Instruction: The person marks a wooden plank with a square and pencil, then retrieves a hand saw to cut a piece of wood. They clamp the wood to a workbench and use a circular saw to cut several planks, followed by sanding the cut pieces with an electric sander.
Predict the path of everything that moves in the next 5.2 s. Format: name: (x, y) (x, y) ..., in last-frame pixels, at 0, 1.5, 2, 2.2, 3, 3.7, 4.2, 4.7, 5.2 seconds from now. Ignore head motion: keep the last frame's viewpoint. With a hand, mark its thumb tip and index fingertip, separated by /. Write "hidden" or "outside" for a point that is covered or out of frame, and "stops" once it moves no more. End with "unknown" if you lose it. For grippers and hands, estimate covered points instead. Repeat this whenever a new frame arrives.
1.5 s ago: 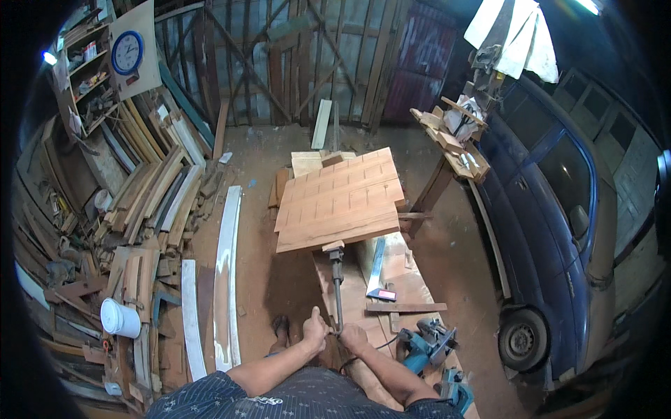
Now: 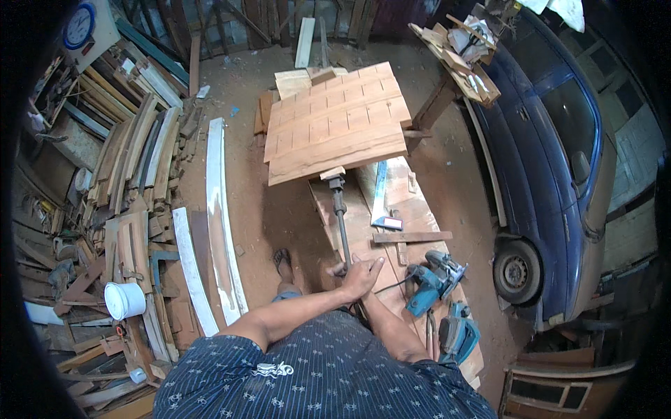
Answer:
long metal bar clamp: (338, 199) (348, 199) (348, 213) (347, 216) (346, 211) (339, 147) stops
slotted wooden panel with dark grain streak: (338, 144) (338, 144) (346, 144) (343, 140) (327, 132) (322, 122) (341, 96) (348, 39) (307, 20)
left hand: (383, 264)/(373, 274) (306, 188)/(309, 199) (279, 142)/(283, 153) (282, 142)/(284, 152) (272, 131)/(276, 142) (269, 125)/(269, 141) (268, 118)/(272, 132) (232, 80)/(246, 84) (198, 90)/(212, 93)
right hand: (363, 258)/(351, 263) (380, 251)/(358, 255) (354, 266)/(351, 277) (351, 266)/(359, 276) (357, 259)/(367, 261) (393, 158)/(405, 169) (400, 138)/(408, 158) (427, 89)/(433, 95) (413, 110)/(420, 107)

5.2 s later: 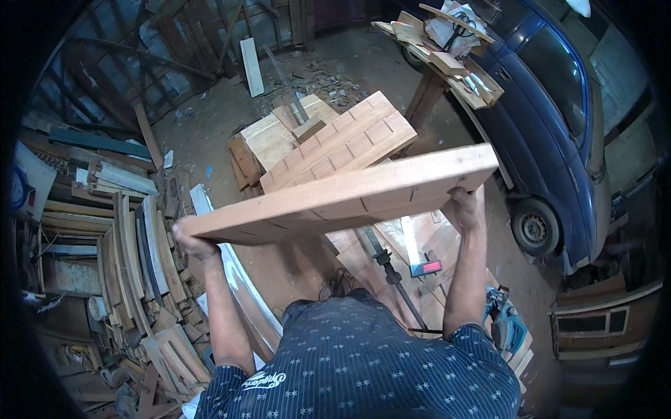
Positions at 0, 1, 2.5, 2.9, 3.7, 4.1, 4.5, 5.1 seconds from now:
slotted wooden panel with dark grain streak: (335, 201) (530, 224) (449, 206) (456, 199) (455, 200) (446, 209) (441, 185) (414, 153)
wooden panel with two rows of slots: (341, 144) (341, 144) (341, 144) (341, 144) (341, 144) (341, 144) (341, 144) (336, 164)
left hand: (176, 228)/(192, 217) (411, 178)/(418, 188) (382, 211)/(381, 215) (416, 190)/(408, 203) (422, 209)/(415, 219) (426, 239)/(421, 241) (376, 224)/(382, 229) (282, 212)/(293, 216)
right hand: (452, 187)/(452, 169) (599, 254)/(608, 251) (479, 258)/(466, 256) (468, 260)/(454, 253) (451, 264)/(438, 265) (458, 276)/(445, 275) (449, 218)/(447, 220) (393, 138)/(407, 145)

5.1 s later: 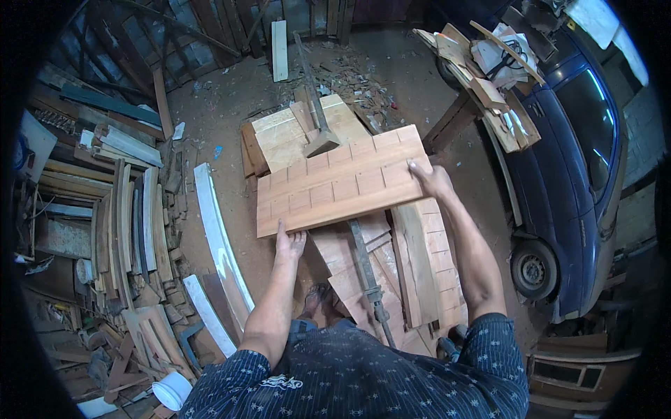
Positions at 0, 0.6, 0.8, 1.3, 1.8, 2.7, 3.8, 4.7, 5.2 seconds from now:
long metal bar clamp: (358, 241) (358, 241) (358, 241) (358, 241) (358, 241) (351, 214) (350, 213) (349, 211) (348, 203)
wooden panel with two rows of slots: (344, 180) (324, 238) (366, 236) (422, 256) stops
left hand: (278, 219)/(290, 222) (226, 220)/(250, 201) (278, 194)/(299, 190) (402, 201)/(397, 203) (353, 157)/(354, 158) (361, 292)/(385, 287) (361, 293)/(390, 293) (360, 294)/(387, 293) (345, 182)/(332, 166)
right hand: (412, 167)/(425, 175) (419, 288)/(435, 268) (451, 291)/(453, 286) (461, 316)/(447, 312) (446, 320)/(438, 322) (382, 340)/(384, 340) (384, 344)/(389, 339) (375, 333)/(386, 334) (366, 319)/(388, 312)

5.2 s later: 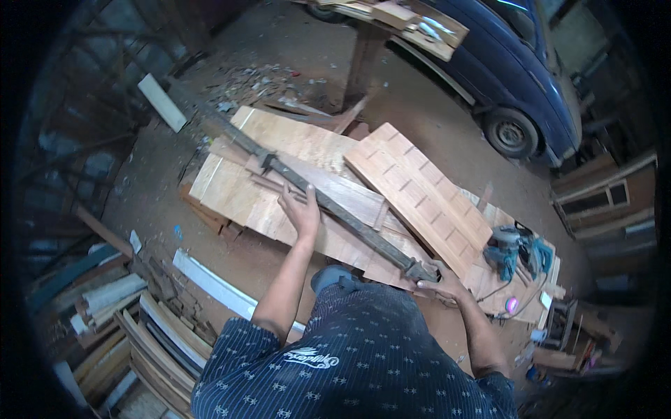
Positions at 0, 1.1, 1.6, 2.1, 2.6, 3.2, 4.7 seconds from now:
long metal bar clamp: (327, 204) (258, 200) (191, 252) (92, 328) (58, 286) hidden hidden
left hand: (311, 190)/(288, 184) (222, 173)/(255, 172) (196, 296)/(216, 268) (156, 349)/(150, 298) (83, 301)/(78, 267) (43, 253)/(45, 251) (90, 292)/(98, 293)
right hand: (419, 284)/(429, 262) (387, 306)/(407, 284) (370, 302)/(371, 287) unknown

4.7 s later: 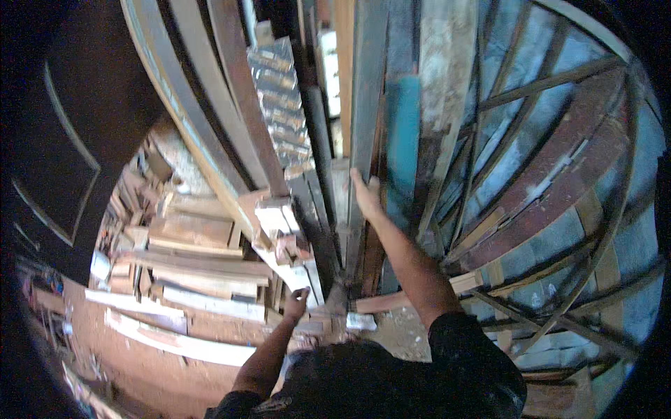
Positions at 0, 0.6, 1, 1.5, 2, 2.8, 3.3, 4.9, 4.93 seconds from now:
long metal bar clamp: (362, 173) (322, 159) (302, 166) (323, 163) (323, 163) hidden hidden hidden hidden
left hand: (305, 291)/(302, 295) (279, 363)/(280, 370) (278, 218)/(279, 219) (266, 274)/(275, 275) (265, 229)/(293, 223) (230, 381)/(231, 379) outside unknown
right hand: (351, 171)/(351, 178) (302, 163)/(302, 174) (302, 162)/(305, 160) (312, 169)/(323, 158) (260, 302)/(241, 277) (197, 376)/(197, 379) (198, 403)/(200, 399) unknown

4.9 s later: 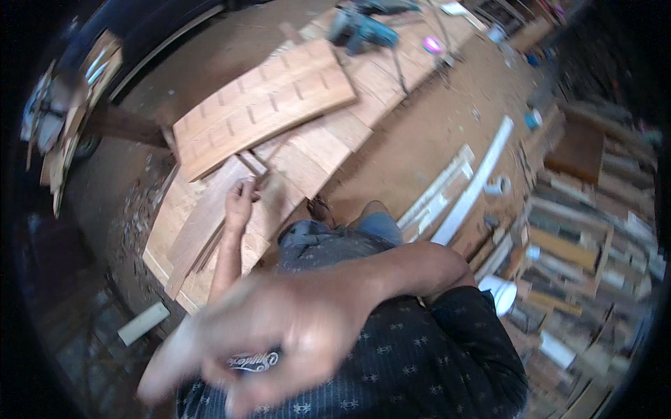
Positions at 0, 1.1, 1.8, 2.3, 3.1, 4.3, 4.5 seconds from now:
wooden panel with two rows of slots: (262, 105) (251, 98) (207, 75) (203, 87) (242, 231) (231, 256) (230, 259)
short plain wooden plank: (210, 209) (207, 211) (181, 208) (180, 199) stops
left hand: (251, 178)/(259, 186) (224, 189)/(230, 214) (199, 191)/(209, 206) (222, 188)/(230, 180) (239, 284)/(241, 268) (268, 229)/(277, 249) (269, 239)/(279, 245)
right hand: (245, 391)/(209, 374) (314, 53)/(309, 53) outside outside (271, 197)/(272, 193) (282, 180)/(289, 184) (306, 163)/(309, 168)

